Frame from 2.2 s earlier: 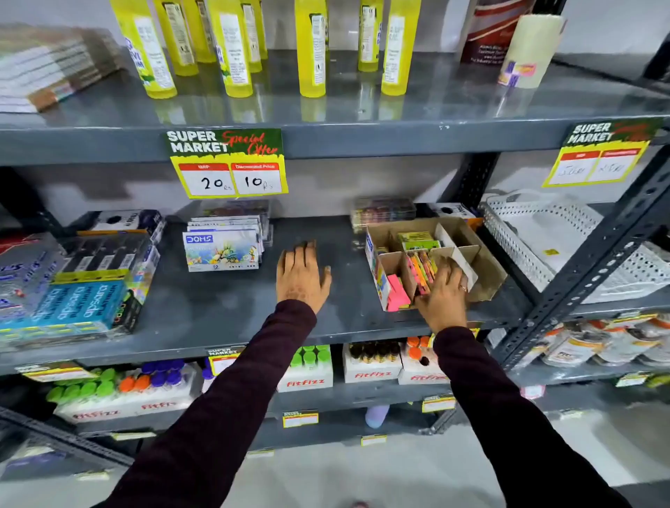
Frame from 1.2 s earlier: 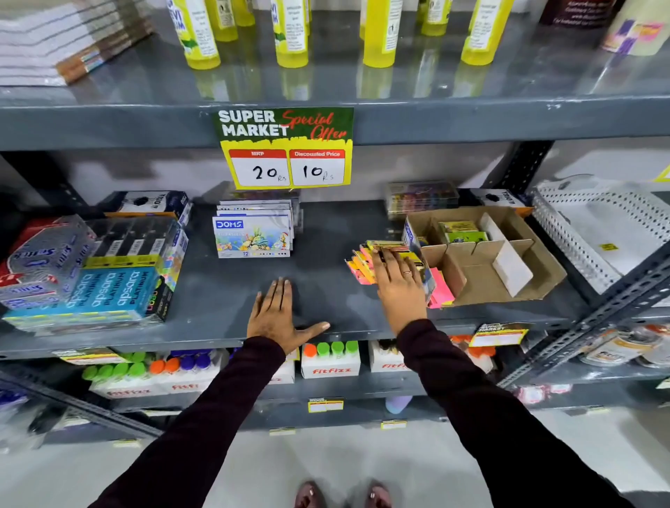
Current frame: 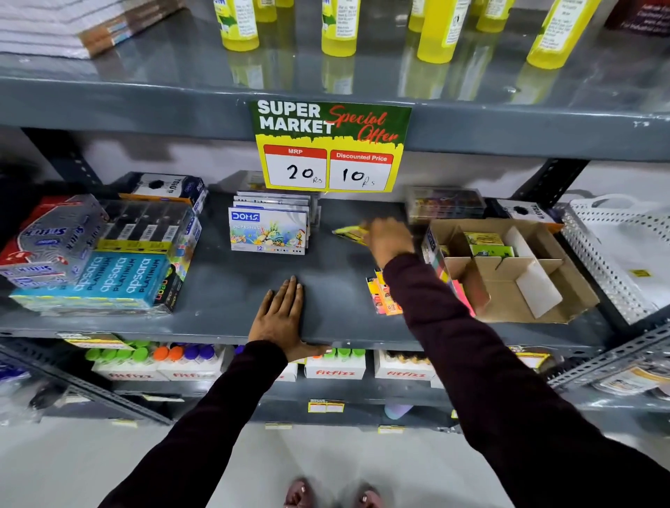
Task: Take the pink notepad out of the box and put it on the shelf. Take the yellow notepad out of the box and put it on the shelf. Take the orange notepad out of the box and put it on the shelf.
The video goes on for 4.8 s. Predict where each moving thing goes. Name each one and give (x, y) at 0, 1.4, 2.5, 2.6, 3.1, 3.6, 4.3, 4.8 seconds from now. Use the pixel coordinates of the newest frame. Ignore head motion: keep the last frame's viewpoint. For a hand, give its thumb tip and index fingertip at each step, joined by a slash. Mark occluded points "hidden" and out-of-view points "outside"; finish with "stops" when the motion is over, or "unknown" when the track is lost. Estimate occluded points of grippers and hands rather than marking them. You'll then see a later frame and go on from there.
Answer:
yellow notepad: (352, 233) (357, 252) (357, 252) (357, 252) (357, 252) (357, 252) (357, 252) hidden
pink notepad: hidden (403, 282) (402, 283) (402, 283) (347, 306) (349, 321) stops
yellow notepad: hidden hidden hidden hidden (397, 279) (397, 276) (382, 254) (353, 245)
right hand: (370, 234)/(368, 227) (350, 287)/(334, 277) (408, 291)/(403, 258) (408, 293)/(405, 257) (367, 321)/(363, 317) (373, 291)/(380, 279) (392, 235)/(387, 228) (369, 254)/(353, 245)

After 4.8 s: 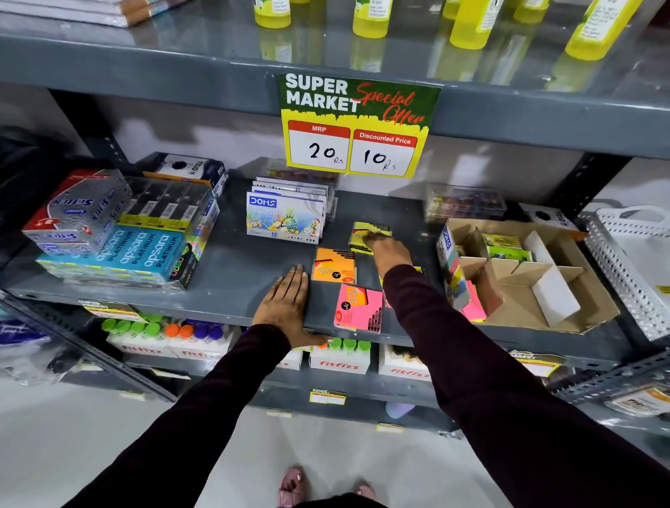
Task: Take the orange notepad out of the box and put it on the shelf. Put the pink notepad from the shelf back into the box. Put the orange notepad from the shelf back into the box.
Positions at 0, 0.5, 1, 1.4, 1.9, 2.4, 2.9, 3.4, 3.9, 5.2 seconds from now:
orange notepad: (408, 290) (408, 290) (408, 286) (380, 257) (330, 262) (335, 264) stops
pink notepad: hidden hidden (396, 286) (396, 286) (396, 286) (396, 282) (376, 266) (352, 311) (356, 312) (513, 296)
left hand: (331, 337)/(304, 271) (331, 339)/(302, 271) (336, 337)/(303, 273) (332, 336)/(303, 270) (333, 337)/(303, 270) (333, 338)/(304, 270) (336, 337)/(304, 271) (332, 337)/(302, 271) (331, 335)/(303, 271) (325, 341)/(305, 284)
right hand: (383, 247)/(367, 237) (407, 286)/(408, 264) (413, 297)/(417, 263) (389, 253)/(388, 257) (335, 274)/(327, 255) (404, 291)/(403, 254) (397, 269)/(387, 254) (351, 328)/(357, 305) (359, 331)/(362, 276) (499, 290)/(519, 298)

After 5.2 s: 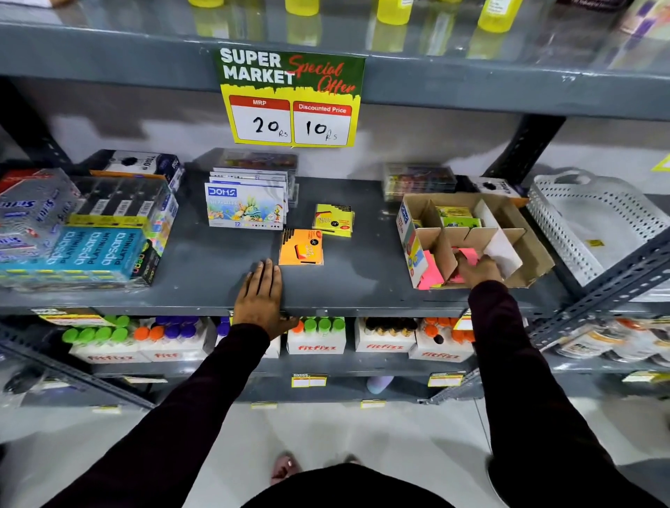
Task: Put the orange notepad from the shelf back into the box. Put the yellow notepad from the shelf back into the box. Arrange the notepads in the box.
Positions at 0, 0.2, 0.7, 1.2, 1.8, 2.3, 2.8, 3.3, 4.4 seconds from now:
orange notepad: (301, 247) (301, 247) (301, 247) (293, 245) (302, 252) (353, 265) (475, 248) (460, 258) (463, 270)
left hand: (298, 322)/(274, 269) (299, 322)/(273, 270) (297, 327)/(272, 274) (300, 335)/(270, 279) (298, 313)/(272, 265) (348, 321)/(330, 268) (348, 328)/(331, 282) (347, 314)/(328, 263) (324, 323)/(302, 265)
right hand: (454, 256)/(472, 261) (455, 265)/(476, 266) (325, 255)/(341, 239) (276, 251)/(320, 233) (293, 268)/(324, 242) (342, 283)/(388, 240) (459, 257)/(468, 257) (461, 249)/(468, 248) (338, 244)/(352, 223)

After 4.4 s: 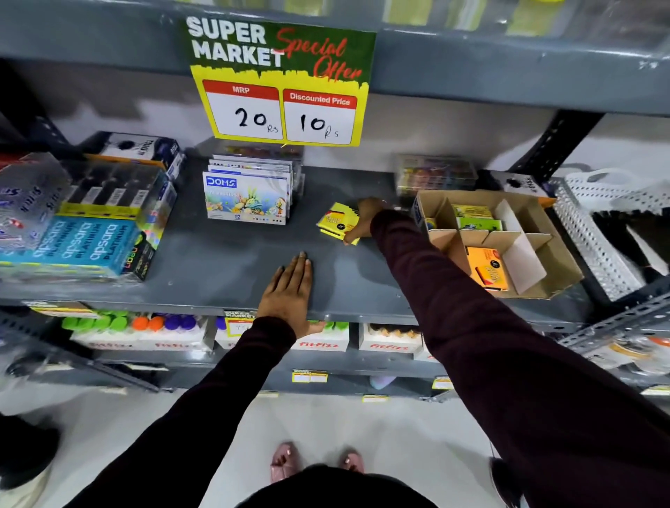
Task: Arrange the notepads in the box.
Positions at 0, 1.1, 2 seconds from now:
yellow notepad: (339, 222) (488, 253) (487, 243)
left hand: (324, 327)/(304, 264) (360, 331)/(337, 264) (363, 333)/(338, 265)
right hand: (343, 243)/(360, 220) (476, 261)/(519, 268) (461, 255)/(496, 265)

